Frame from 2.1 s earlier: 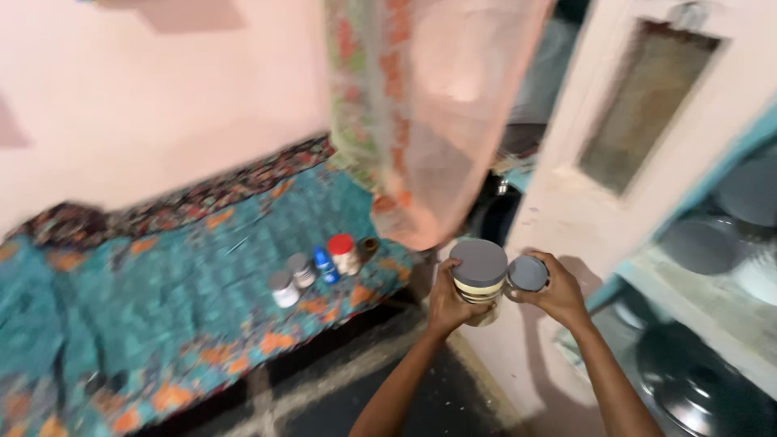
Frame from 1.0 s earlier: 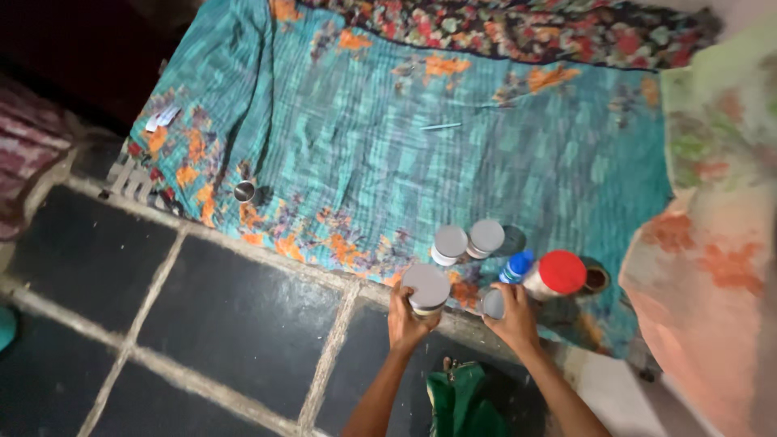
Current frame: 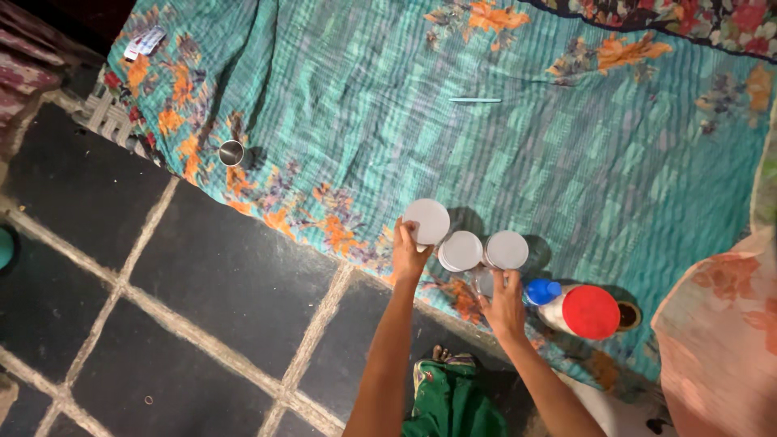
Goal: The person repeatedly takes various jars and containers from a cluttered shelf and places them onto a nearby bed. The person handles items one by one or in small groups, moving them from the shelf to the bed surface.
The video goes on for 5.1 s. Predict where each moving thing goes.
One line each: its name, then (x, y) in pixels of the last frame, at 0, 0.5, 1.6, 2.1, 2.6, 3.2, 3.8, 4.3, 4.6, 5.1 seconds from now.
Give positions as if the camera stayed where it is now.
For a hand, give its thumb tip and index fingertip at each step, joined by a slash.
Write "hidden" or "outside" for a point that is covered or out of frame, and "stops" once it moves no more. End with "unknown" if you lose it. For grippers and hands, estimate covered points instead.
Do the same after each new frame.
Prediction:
grey-lidded jar of cream-coloured flour: (426, 225) (452, 241) stops
small grey-lidded jar: (487, 283) (518, 299) stops
left hand: (432, 245)/(413, 224) (431, 267)/(435, 236) outside unknown
right hand: (479, 297)/(491, 268) (496, 299)/(513, 271) outside unknown

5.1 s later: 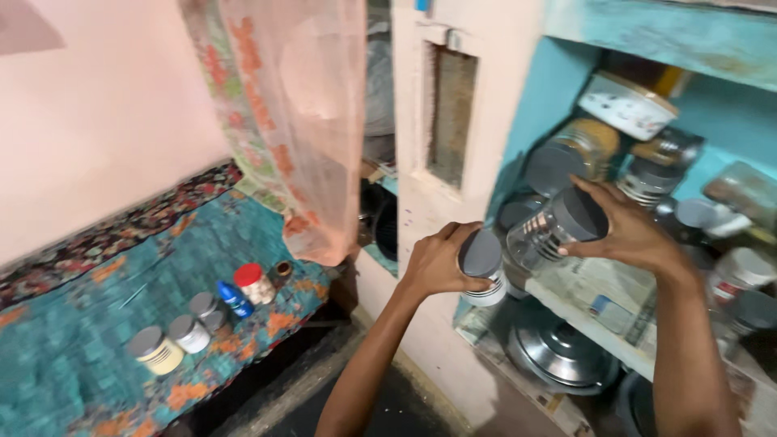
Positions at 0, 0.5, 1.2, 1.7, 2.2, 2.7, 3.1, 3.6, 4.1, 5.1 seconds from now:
grey-lidded striped jar of white powder: (482, 266) (311, 265) (182, 343) (171, 358) (172, 355) (171, 354) (156, 334) stops
tall clear striped jar with grey lid: (557, 227) (366, 232) (246, 257) (227, 287) (195, 282) (188, 299) (179, 295) stops
left hand: (487, 285)/(479, 224) (317, 279)/(296, 229) (200, 348)/(166, 324) (198, 369)/(169, 355) (201, 365)/(170, 355) (185, 371)/(168, 358) (196, 359)/(175, 344) (240, 305)/(218, 293) (292, 273)/(272, 252) (595, 288)/(596, 249)
right hand: (564, 255)/(574, 180) (389, 248)/(383, 185) (270, 270)/(275, 225) (252, 301)/(253, 267) (230, 300)/(223, 268) (219, 323)/(205, 299) (223, 313)/(213, 293) (243, 298)/(240, 272) (303, 277)/(305, 247) (627, 296)/(650, 279)

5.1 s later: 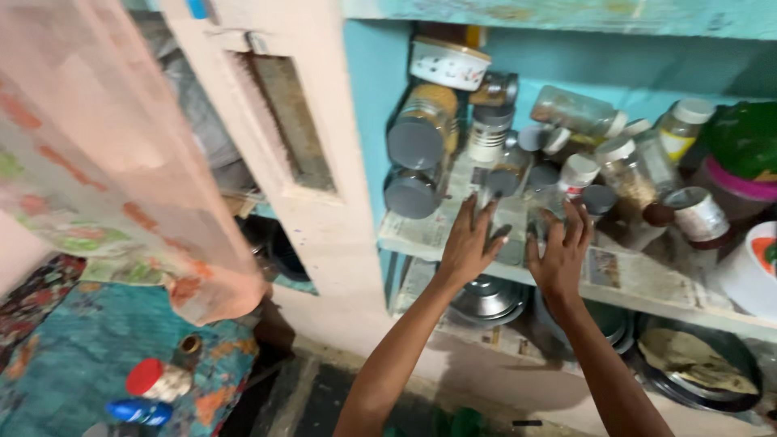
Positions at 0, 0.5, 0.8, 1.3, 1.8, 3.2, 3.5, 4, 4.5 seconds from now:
small grey-lidded jar of yellow lentils: (506, 174) (518, 163) (510, 170) (495, 206) (454, 226) outside outside outside outside
small clear jar with grey lid: (544, 216) (556, 215) (553, 208) (532, 204) (491, 222) outside outside outside outside
left hand: (504, 239)/(491, 201) (520, 183)/(503, 158) (511, 189)/(493, 163) (501, 212)/(503, 178) (462, 238)/(459, 194) outside outside outside outside
right hand: (532, 235)/(545, 212) (549, 240)/(569, 206) (546, 232)/(565, 197) (520, 219)/(541, 181) (482, 239)/(494, 193) outside/(89, 418) outside/(94, 427) outside/(67, 436) outside

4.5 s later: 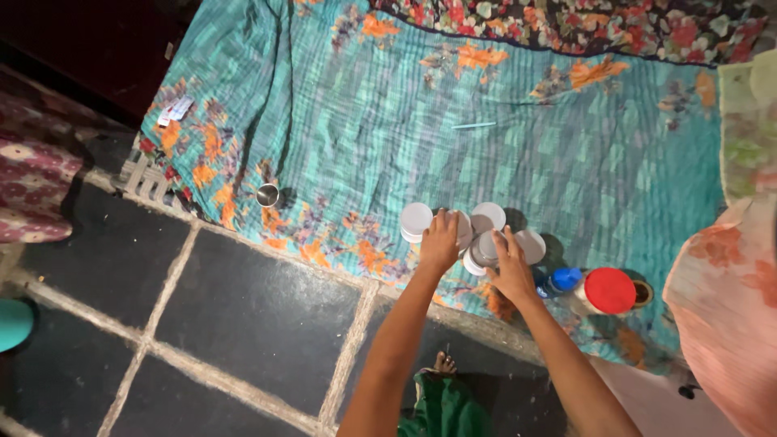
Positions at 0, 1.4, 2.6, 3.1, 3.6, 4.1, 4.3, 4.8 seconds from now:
small grey-lidded jar of yellow lentils: (449, 226) (441, 203) stops
small clear jar with grey lid: (488, 248) (477, 222) stops
left hand: (457, 244)/(454, 212) outside unknown
right hand: (486, 271)/(495, 230) outside unknown

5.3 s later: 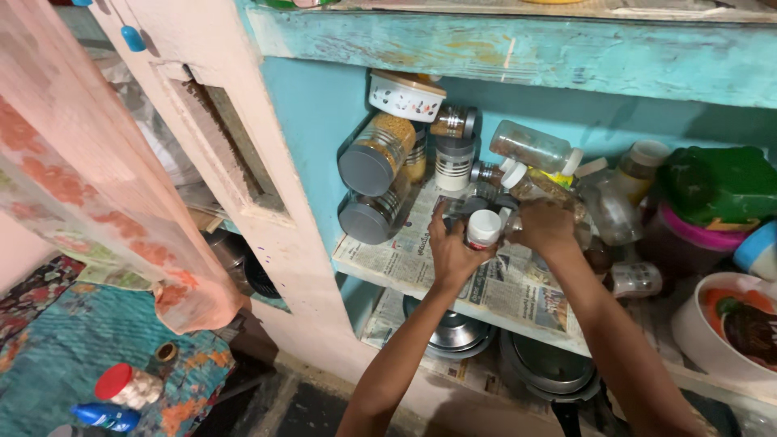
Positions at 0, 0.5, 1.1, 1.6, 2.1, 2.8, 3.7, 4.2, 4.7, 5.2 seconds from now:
tiny grey-lidded spice jar: (455, 226) (417, 238) (217, 290) outside hidden hidden outside outside outside outside
small white bottle with red label: (482, 231) (443, 244) (259, 287) (23, 433) outside outside outside stops
white-lidded clear jar of grains: (528, 223) (494, 223) (201, 324) outside outside outside outside outside stops
left hand: (493, 246)/(468, 223) (459, 259)/(433, 233) (291, 292)/(253, 269) (90, 419)/(31, 412) outside outside outside outside (10, 409)/outside (140, 332)/(123, 309)
right hand: (512, 241)/(527, 213) (505, 240)/(509, 206) (337, 258)/(348, 212) (130, 373)/(127, 318) (57, 436)/(47, 394) outside outside outside/(65, 407) (59, 392)/(32, 357) (163, 319)/(159, 283)

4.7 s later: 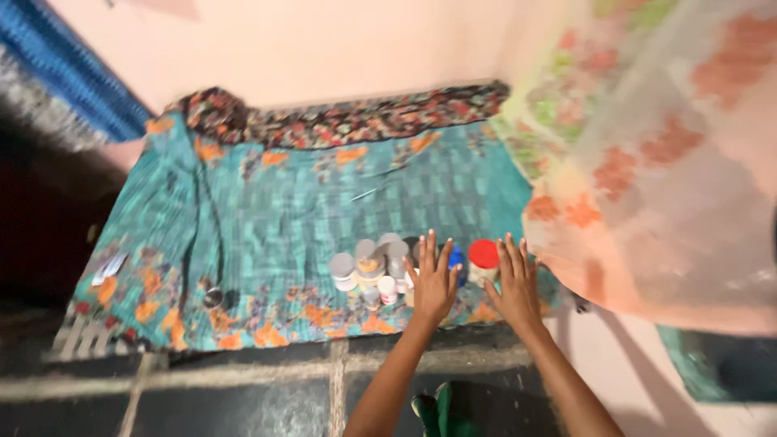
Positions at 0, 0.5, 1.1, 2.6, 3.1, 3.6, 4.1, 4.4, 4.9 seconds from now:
small glass jar with grey lid: hidden hidden hidden hidden outside outside outside (431, 369) (369, 305)
slim brown-lidded jar: hidden hidden hidden hidden outside outside (572, 430) (405, 351) (346, 295)
brown-lidded jar with white label: hidden hidden hidden hidden outside outside (655, 396) (504, 319) (431, 267)
left hand: (459, 266)/(449, 240) (637, 356)/(646, 315) outside outside outside outside (556, 427)/(553, 368) (436, 372)/(418, 325) (383, 314)/(364, 295)
right hand: (483, 280)/(499, 240) (675, 372)/(731, 346) outside outside outside outside (608, 404)/(662, 346) (483, 333)/(517, 284) (427, 281)/(441, 240)

